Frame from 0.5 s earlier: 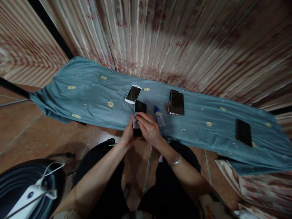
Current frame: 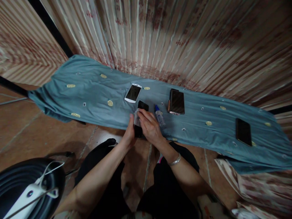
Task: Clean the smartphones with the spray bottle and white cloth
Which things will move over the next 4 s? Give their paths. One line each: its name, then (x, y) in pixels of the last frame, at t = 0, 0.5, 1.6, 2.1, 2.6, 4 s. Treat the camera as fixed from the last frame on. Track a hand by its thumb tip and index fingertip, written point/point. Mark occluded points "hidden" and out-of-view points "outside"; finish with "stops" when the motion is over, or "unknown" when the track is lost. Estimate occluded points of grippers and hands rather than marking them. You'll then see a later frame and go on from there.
black smartphone with cracked screen: (141, 118) (141, 121) (138, 122) (137, 121) (139, 121) (138, 123)
small white cloth: (137, 118) (140, 111) (137, 112) (135, 116) (138, 111) (137, 112)
right hand: (141, 120)/(134, 111) (145, 118)/(140, 105) (142, 117)/(137, 105) (139, 121)/(133, 109) (143, 116)/(138, 104) (143, 117)/(136, 107)

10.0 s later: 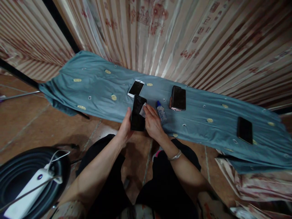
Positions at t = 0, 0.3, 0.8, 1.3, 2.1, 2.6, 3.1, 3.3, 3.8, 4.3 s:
black smartphone with cracked screen: (138, 113) (140, 114) (141, 115) (142, 115) (138, 109) (131, 104) (125, 102) (126, 103) (133, 106) (138, 112)
small white cloth: (143, 111) (141, 111) (138, 115) (139, 114) (134, 117) (132, 118) (131, 119) (133, 118) (137, 116) (143, 109)
left hand: (130, 107)/(144, 108) (132, 109)/(145, 107) (130, 109)/(142, 107) (132, 109)/(144, 107) (127, 105)/(141, 104) (117, 101)/(136, 102) (113, 97)/(131, 98) (116, 99)/(132, 98) (125, 104)/(135, 103) (132, 107)/(143, 107)
right hand: (147, 116)/(142, 105) (146, 117)/(139, 105) (143, 120)/(136, 108) (144, 120)/(137, 108) (139, 123)/(131, 112) (133, 131)/(124, 120) (139, 127)/(131, 114) (140, 125)/(133, 112) (142, 121)/(137, 109) (146, 114)/(142, 102)

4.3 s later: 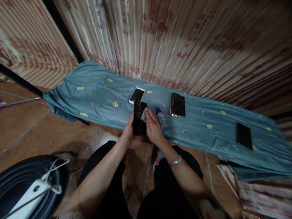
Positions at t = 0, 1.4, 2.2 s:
right hand: (148, 121)/(144, 109) (143, 124)/(137, 112) (144, 124)/(137, 114)

